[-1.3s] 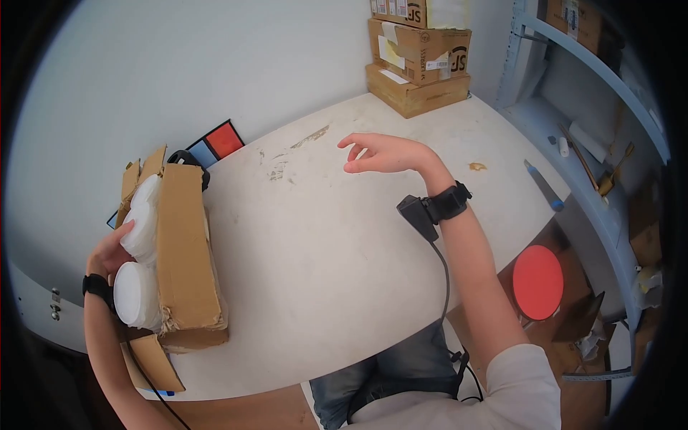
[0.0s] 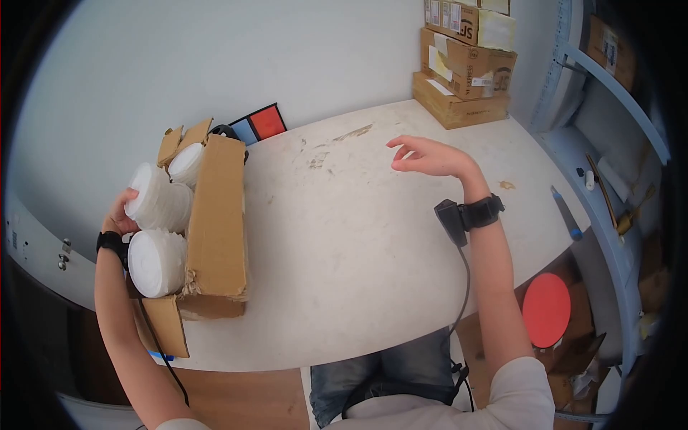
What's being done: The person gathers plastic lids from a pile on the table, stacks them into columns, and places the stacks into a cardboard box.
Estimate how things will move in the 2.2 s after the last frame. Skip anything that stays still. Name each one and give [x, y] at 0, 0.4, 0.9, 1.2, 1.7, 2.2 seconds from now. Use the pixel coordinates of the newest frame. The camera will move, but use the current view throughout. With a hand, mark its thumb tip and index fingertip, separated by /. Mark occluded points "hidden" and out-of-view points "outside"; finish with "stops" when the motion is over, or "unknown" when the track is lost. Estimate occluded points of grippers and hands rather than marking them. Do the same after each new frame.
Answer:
stack of white plastic lids: [159, 200] [108, 104] [371, 163] [362, 180] [352, 196] [336, 195]
left hand: [133, 191]/[151, 186] [78, 109]/[105, 99] [370, 160]/[359, 152] [364, 186]/[342, 154] [349, 219]/[327, 161] [328, 192]/[315, 180]
right hand: [392, 165]/[391, 148] [401, 156]/[394, 139] [407, 132]/[387, 135] [391, 155]/[377, 153] [362, 230]/[361, 156] [340, 186]/[339, 165]

